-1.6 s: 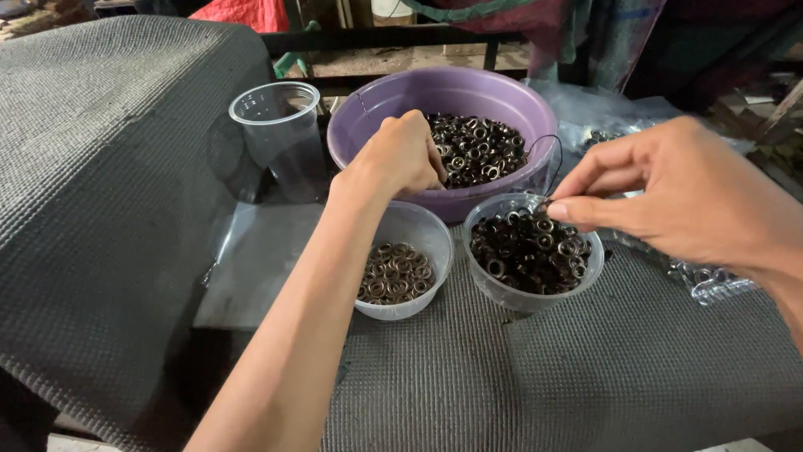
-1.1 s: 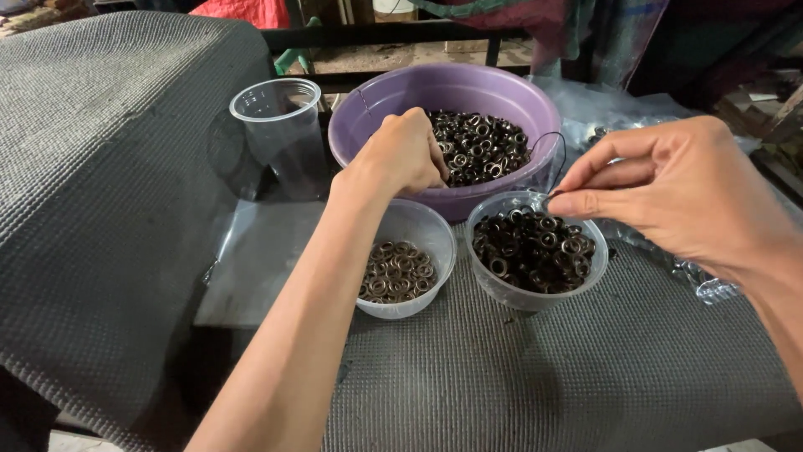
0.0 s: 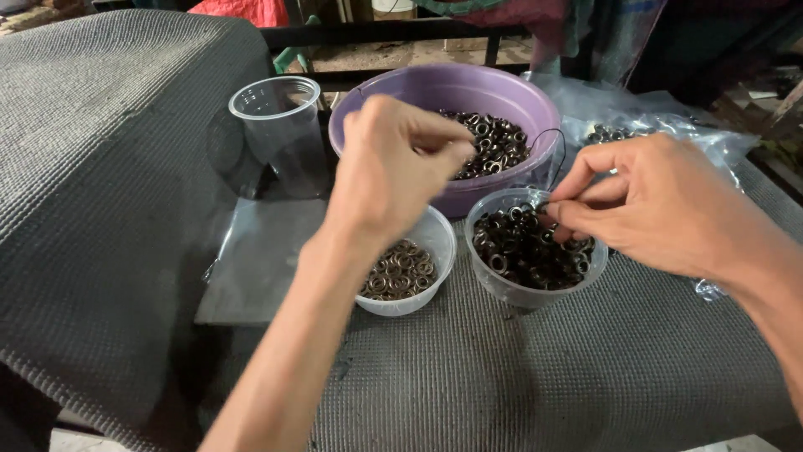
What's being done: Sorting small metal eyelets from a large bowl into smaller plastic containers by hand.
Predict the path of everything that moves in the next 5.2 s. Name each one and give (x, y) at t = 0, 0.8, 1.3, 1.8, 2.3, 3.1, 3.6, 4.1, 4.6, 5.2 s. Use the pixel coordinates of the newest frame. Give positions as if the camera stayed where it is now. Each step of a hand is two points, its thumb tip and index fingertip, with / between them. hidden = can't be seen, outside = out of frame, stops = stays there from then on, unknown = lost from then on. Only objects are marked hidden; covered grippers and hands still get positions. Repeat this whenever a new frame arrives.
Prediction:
small metal eyelet ring: (474, 146) hidden hidden (475, 216) (521, 219) (503, 219) (511, 213) (527, 204) (522, 203) (530, 205)
glossy black metal eyelet: hidden hidden hidden hidden (530, 212) (505, 231) (532, 213) (535, 203) (537, 195) (537, 204)
left hand: (471, 146)/(481, 130) (390, 245)/(422, 271) (443, 219)/(459, 218) (457, 222)/(474, 232) (514, 221)/(533, 214) (488, 222)/(497, 231) (521, 228)/(513, 199) (531, 208)/(540, 195) (518, 212)/(529, 198) (535, 211)/(529, 203)
right hand: (550, 215)/(552, 225) (498, 231)/(485, 230) (490, 239)/(488, 244) (487, 247)/(498, 245) (536, 216)/(521, 230) (501, 242)/(497, 241) (535, 219)/(537, 230) (537, 209)/(532, 203) (550, 203)/(536, 189) (541, 211)/(532, 207)

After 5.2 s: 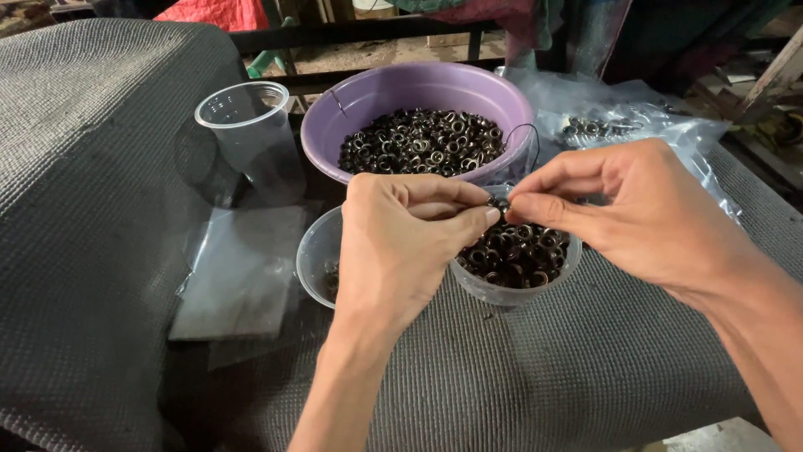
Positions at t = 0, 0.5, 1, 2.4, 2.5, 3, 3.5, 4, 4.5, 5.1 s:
glossy black metal eyelet: (503, 205) (486, 200) (502, 210) (535, 205) (532, 207) (531, 212) hidden hidden hidden hidden
left hand: (498, 213)/(493, 204) (486, 218)/(493, 190) (493, 221)/(507, 203) (457, 209)/(467, 230) (446, 195)/(455, 228) (459, 203)/(456, 212) (399, 178)/(397, 162) (439, 198)/(448, 194) (435, 198)/(444, 197) (472, 205)/(473, 199)
right hand: (507, 211)/(499, 207) (491, 215)/(473, 205) (502, 218)/(510, 230) (532, 219)/(528, 211) (536, 215)/(529, 210) (535, 228)/(529, 214) (478, 221)/(481, 210) (468, 221)/(475, 226) (461, 241)/(456, 215) (501, 208)/(499, 208)

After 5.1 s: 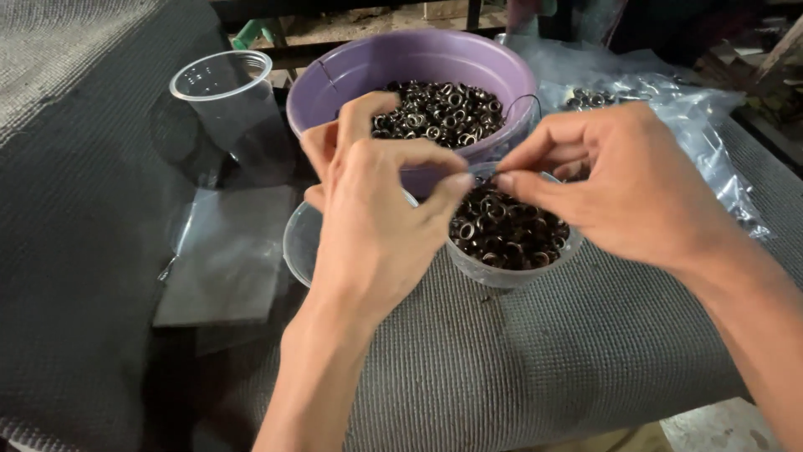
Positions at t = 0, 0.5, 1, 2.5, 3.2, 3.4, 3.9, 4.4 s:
left hand: (467, 183)/(468, 177) (423, 188)/(429, 176) (422, 197)/(445, 188) (386, 228)/(381, 222) (449, 231)/(436, 215) (502, 272)/(436, 207) (497, 284)/(433, 233) (494, 284)/(435, 203)
right hand: (498, 187)/(496, 187) (452, 227)/(450, 249) (422, 237)/(436, 251) (523, 199)/(490, 223) (512, 205)/(485, 191) (533, 197)/(525, 174) (464, 228)/(463, 222) (503, 215)/(484, 201)

